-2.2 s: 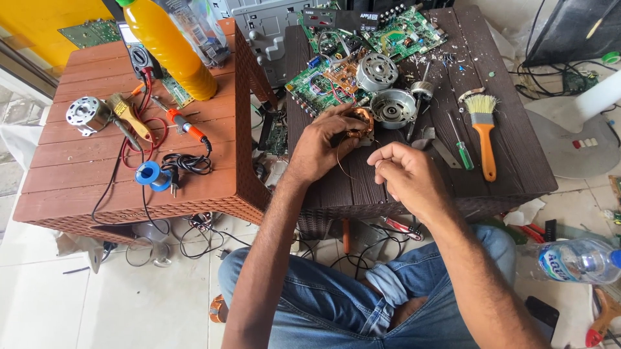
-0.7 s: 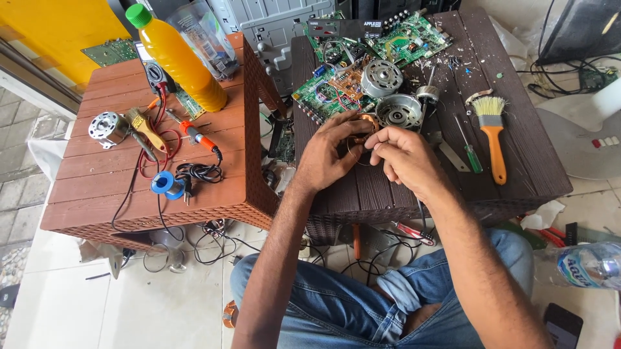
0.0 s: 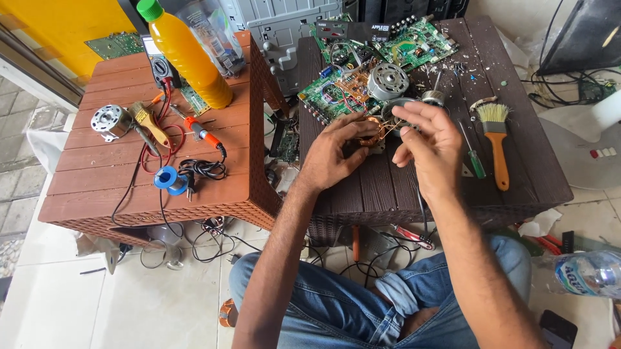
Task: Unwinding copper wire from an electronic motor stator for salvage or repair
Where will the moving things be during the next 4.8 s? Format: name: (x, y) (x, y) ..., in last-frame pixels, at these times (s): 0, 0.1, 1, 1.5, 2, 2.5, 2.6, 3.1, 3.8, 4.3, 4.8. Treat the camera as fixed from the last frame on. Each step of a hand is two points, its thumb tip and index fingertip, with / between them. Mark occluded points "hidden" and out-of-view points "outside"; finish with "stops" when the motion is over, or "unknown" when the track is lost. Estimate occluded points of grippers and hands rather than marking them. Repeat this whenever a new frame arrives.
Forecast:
thin copper wire strand: (390, 128) (389, 126) (379, 166) (371, 193) (410, 178) (413, 180) (408, 191) (412, 168) (420, 178) (426, 187) (408, 190)
left hand: (366, 153)/(377, 129) (366, 153)/(377, 130) (363, 152)/(374, 131) (366, 153)/(375, 134) (365, 154)/(376, 135) (366, 156)/(376, 136) (366, 156)/(376, 136) (364, 157)/(375, 136) (369, 157)/(378, 138) (370, 158)/(373, 144) (378, 176)/(383, 160)
right hand: (405, 133)/(409, 108) (398, 133)/(406, 103) (388, 184)/(397, 149) (382, 241)/(377, 217) (455, 209)/(450, 196) (447, 243)/(443, 231) (437, 257)/(431, 244) (444, 217)/(437, 207) (454, 225)/(447, 216) (468, 252)/(458, 244) (437, 251)/(428, 245)

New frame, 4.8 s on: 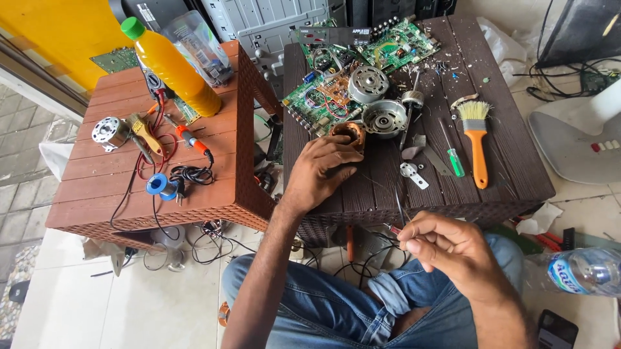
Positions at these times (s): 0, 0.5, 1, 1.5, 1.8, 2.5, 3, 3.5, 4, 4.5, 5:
thin copper wire strand: (383, 188) (380, 161) (379, 134) (367, 158) (362, 156) (353, 156) (340, 161) (339, 159) (343, 157) (344, 170) (339, 176)
left hand: (357, 176)/(360, 159) (348, 163)/(346, 157) (347, 160)/(343, 136) (347, 154)/(348, 141) (344, 151)/(348, 143) stops
right hand: (412, 248)/(404, 242) (419, 208)/(416, 201) (410, 166)/(403, 160) (381, 141)/(375, 137) (373, 145)/(370, 139) (371, 154)/(365, 146) (362, 164)/(356, 158) (356, 160)/(354, 155) (354, 166)/(353, 153) (367, 195)/(364, 181) (358, 200)/(358, 195)

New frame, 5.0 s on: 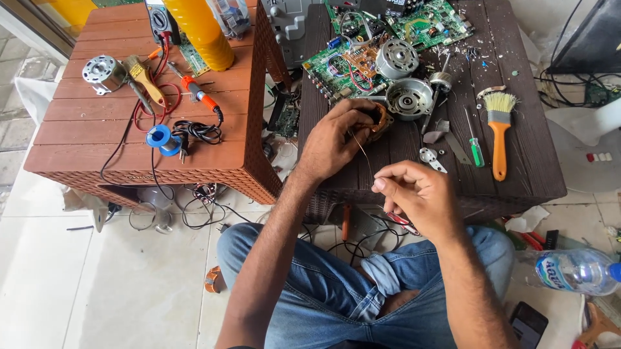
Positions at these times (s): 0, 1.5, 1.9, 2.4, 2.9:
thin copper wire strand: (363, 155) (375, 140) stops
left hand: (371, 132)/(373, 123) (367, 133)/(373, 125) (366, 133)/(371, 124) (365, 134)/(375, 103) (371, 117)/(365, 120)
right hand: (380, 183)/(380, 177) (389, 147)/(383, 146) (387, 139)/(382, 138) (382, 140)/(378, 138) (383, 142)/(377, 136)

